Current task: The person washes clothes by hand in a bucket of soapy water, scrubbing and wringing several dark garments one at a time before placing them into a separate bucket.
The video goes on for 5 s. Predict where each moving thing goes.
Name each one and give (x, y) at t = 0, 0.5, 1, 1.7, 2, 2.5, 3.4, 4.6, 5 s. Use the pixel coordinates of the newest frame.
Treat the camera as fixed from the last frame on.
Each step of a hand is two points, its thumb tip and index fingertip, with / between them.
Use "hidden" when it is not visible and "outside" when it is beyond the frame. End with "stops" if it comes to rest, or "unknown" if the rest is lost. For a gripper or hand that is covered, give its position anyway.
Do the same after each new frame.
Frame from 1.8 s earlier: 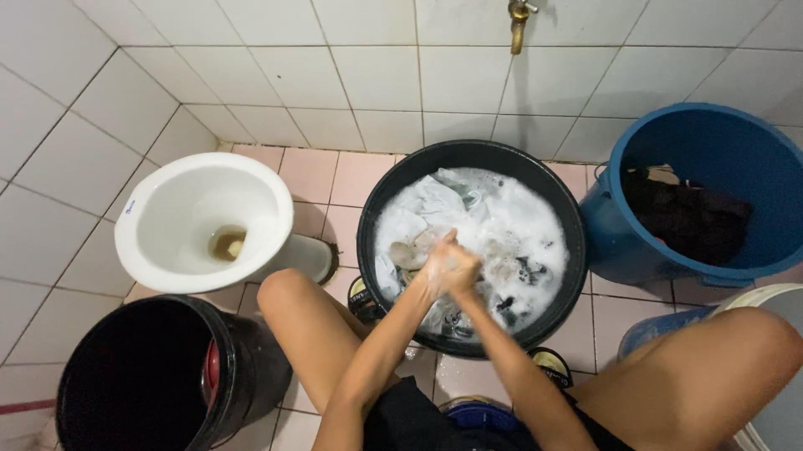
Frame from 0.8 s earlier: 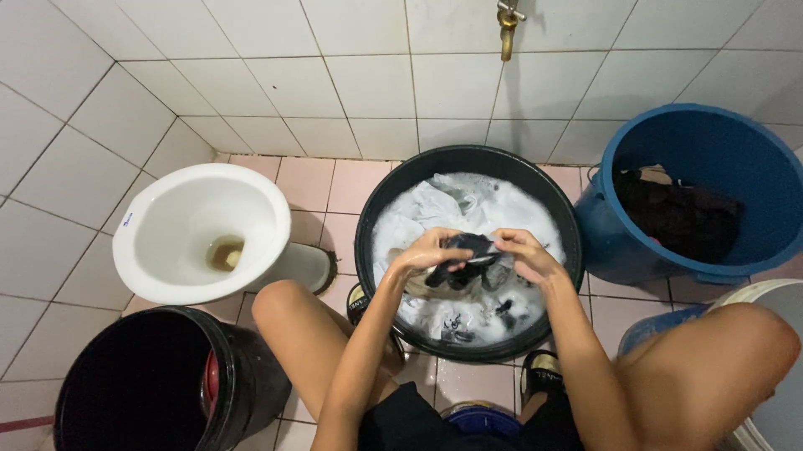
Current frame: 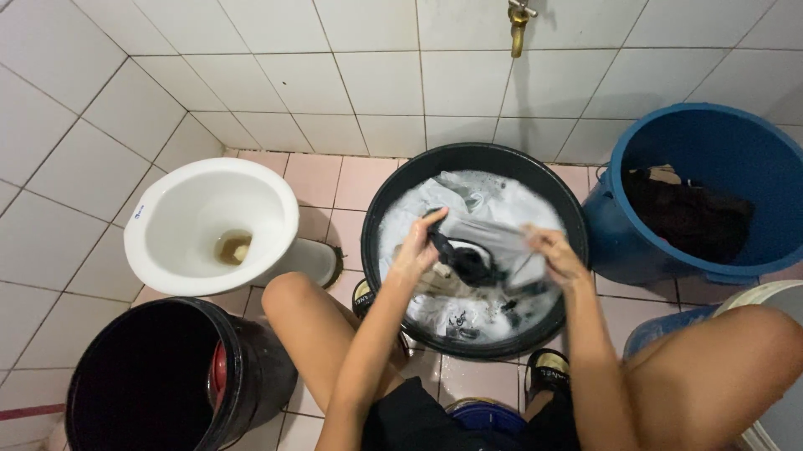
small grey and black garment: (483, 252) (469, 289) (479, 276) (469, 262) (503, 259) (489, 286) (502, 231) (495, 255) (482, 243)
left hand: (448, 217)/(454, 215) (468, 240)/(480, 245) (483, 241)/(489, 244) (467, 230)/(477, 231) (485, 236)/(484, 241) (490, 291)/(491, 281) (482, 214)/(485, 219) (511, 198)/(506, 226) (477, 199)/(479, 222)
right hand: (513, 243)/(509, 241) (461, 242)/(463, 245) (488, 229)/(486, 237) (445, 245)/(449, 248) (540, 228)/(547, 230) (487, 305)/(495, 274) (520, 234)/(520, 217) (480, 263)/(467, 243) (466, 253)/(472, 248)

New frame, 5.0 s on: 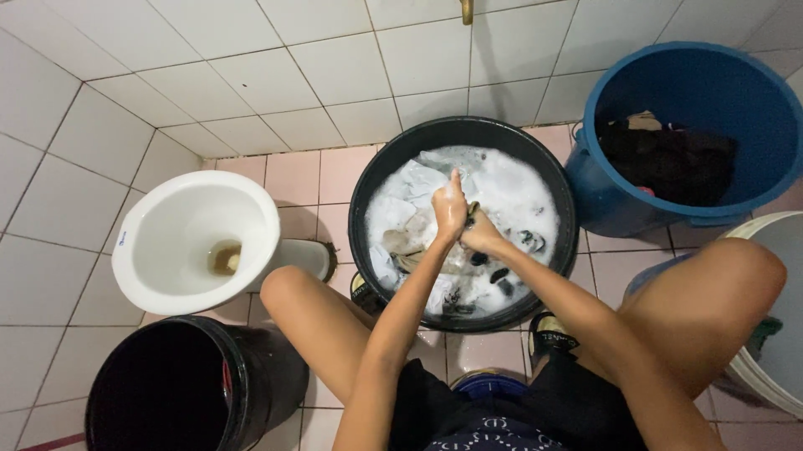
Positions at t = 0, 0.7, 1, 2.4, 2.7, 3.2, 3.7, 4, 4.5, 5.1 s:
small grey and black garment: (470, 217) (574, 172) outside (775, 292) (775, 292) hidden hidden hidden hidden hidden
dark brown garment: (671, 163) (671, 163) (671, 163) (594, 101) (500, 143) (477, 218) (486, 233) (491, 234) (510, 242) (505, 230)
left hand: (456, 174)/(462, 197) (576, 148)/(572, 151) outside (592, 160)/(562, 106) (478, 170)/(474, 138) (479, 236)/(477, 196) (477, 239)/(478, 219) (481, 236)/(478, 228) (484, 218)/(488, 225) (482, 268)/(465, 251)
right hand: (453, 229)/(459, 224) (575, 166)/(583, 157) (793, 228)/outside (647, 111)/(654, 92) (544, 139)/(539, 123) (494, 223)/(503, 174) (483, 244)/(498, 220) (486, 236)/(499, 229) (493, 194)/(505, 178) (433, 232)/(431, 218)

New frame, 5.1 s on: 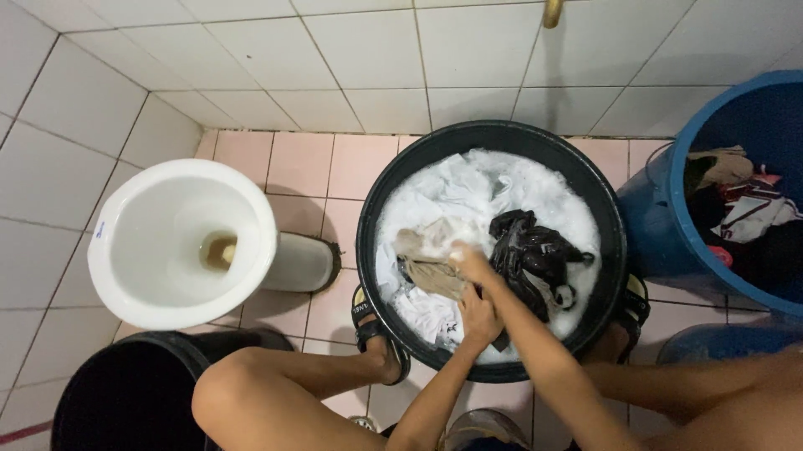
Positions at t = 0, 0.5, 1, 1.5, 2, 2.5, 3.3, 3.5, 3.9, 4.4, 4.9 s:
dark brown garment: (531, 261) (526, 278) (497, 262) (497, 272) (514, 273) (488, 270) (472, 267) (484, 278) (495, 271) (474, 253) (481, 285)
white soap bar: (457, 254) (559, 258) hidden hidden hidden hidden hidden hidden hidden hidden hidden
left hand: (500, 309)/(483, 285) (519, 243)/(514, 236) (508, 251)/(494, 248) (501, 256)/(506, 249) (509, 251)/(515, 248) (479, 270)/(476, 259) (509, 283)/(477, 262) (500, 279)/(487, 266) (505, 272)/(504, 266) (487, 255)/(457, 246) (472, 261)/(496, 266)
right hand: (451, 257)/(450, 239) (564, 241)/(554, 235) (504, 249)/(496, 242) (514, 234)/(505, 229) (524, 237)/(500, 233) (505, 258)/(501, 248) (486, 272)/(496, 250) (511, 256)/(506, 248) (520, 250)/(498, 245) (490, 267)/(475, 258) (493, 260)/(484, 255)

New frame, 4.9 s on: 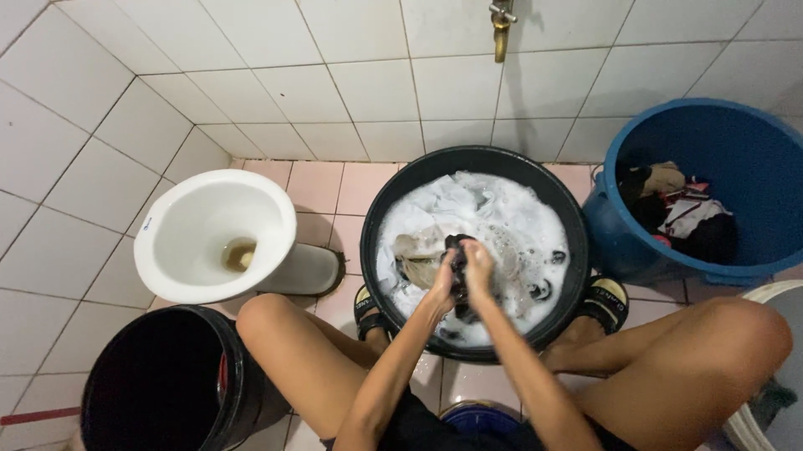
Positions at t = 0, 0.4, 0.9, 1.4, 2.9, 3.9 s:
dark brown garment: (460, 266) (470, 252) (457, 262) (471, 274) (473, 284) (471, 318)
left hand: (452, 247)/(473, 251) (440, 216)/(473, 223) (463, 258)/(457, 255) (473, 255)/(471, 250) (464, 249)/(474, 251) (458, 289)/(463, 292)
right hand: (468, 243)/(462, 241) (462, 245)/(452, 232) (468, 245)/(468, 241) (481, 241)/(474, 239) (489, 242)/(472, 241) (428, 242)/(439, 233)

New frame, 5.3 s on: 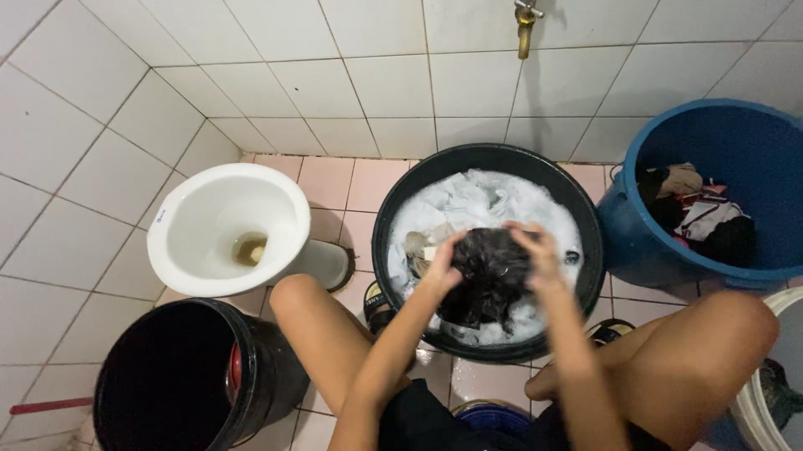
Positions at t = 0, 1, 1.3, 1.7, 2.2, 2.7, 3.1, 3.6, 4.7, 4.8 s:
dark brown garment: (486, 273) (487, 270) (488, 254) (489, 285) (501, 266) (490, 275) (492, 280) (485, 262) (486, 272) (493, 267)
left hand: (465, 228)/(471, 231) (493, 231)/(508, 239) (448, 208)/(476, 216) (480, 248)/(492, 253) (481, 234)/(503, 244) (468, 231)/(486, 233) (484, 250)/(495, 254) (490, 231)/(494, 232) (485, 240)/(495, 246) (494, 236)/(496, 244)
right hand: (511, 239)/(509, 236) (504, 214)/(498, 211) (519, 241)/(511, 233) (477, 241)/(480, 247) (505, 201)/(506, 205) (495, 236)/(496, 229) (472, 246)/(474, 249) (506, 261)/(495, 254) (505, 251)/(509, 242) (521, 239)/(518, 231)

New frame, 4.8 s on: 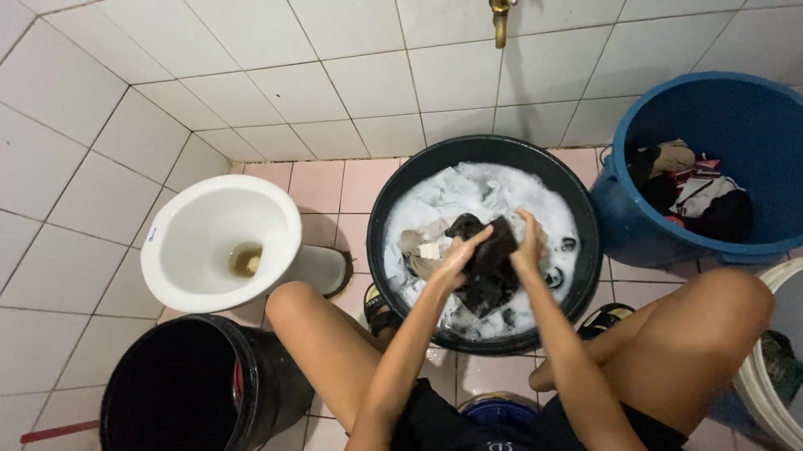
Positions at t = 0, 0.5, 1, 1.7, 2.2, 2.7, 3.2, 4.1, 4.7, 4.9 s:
dark brown garment: (484, 261) (478, 261) (484, 261) (467, 236) (482, 271) (487, 265) (474, 247) (492, 217) (502, 254) (503, 261)
left hand: (482, 230)/(485, 238) (460, 219)/(476, 219) (472, 227)/(485, 230) (422, 213)/(436, 216) (469, 238)/(481, 243) (491, 231)/(497, 231) (449, 218)/(466, 219) (472, 237)/(477, 245) (448, 219)/(466, 225) (471, 236)/(485, 242)
right hand: (511, 230)/(507, 222) (458, 240)/(464, 236) (452, 243)/(456, 248) (508, 243)/(502, 228) (460, 236)/(465, 242) (489, 198)/(483, 204) (480, 233)/(475, 231) (518, 165)/(537, 154) (464, 248)/(467, 237) (463, 242)/(466, 239)

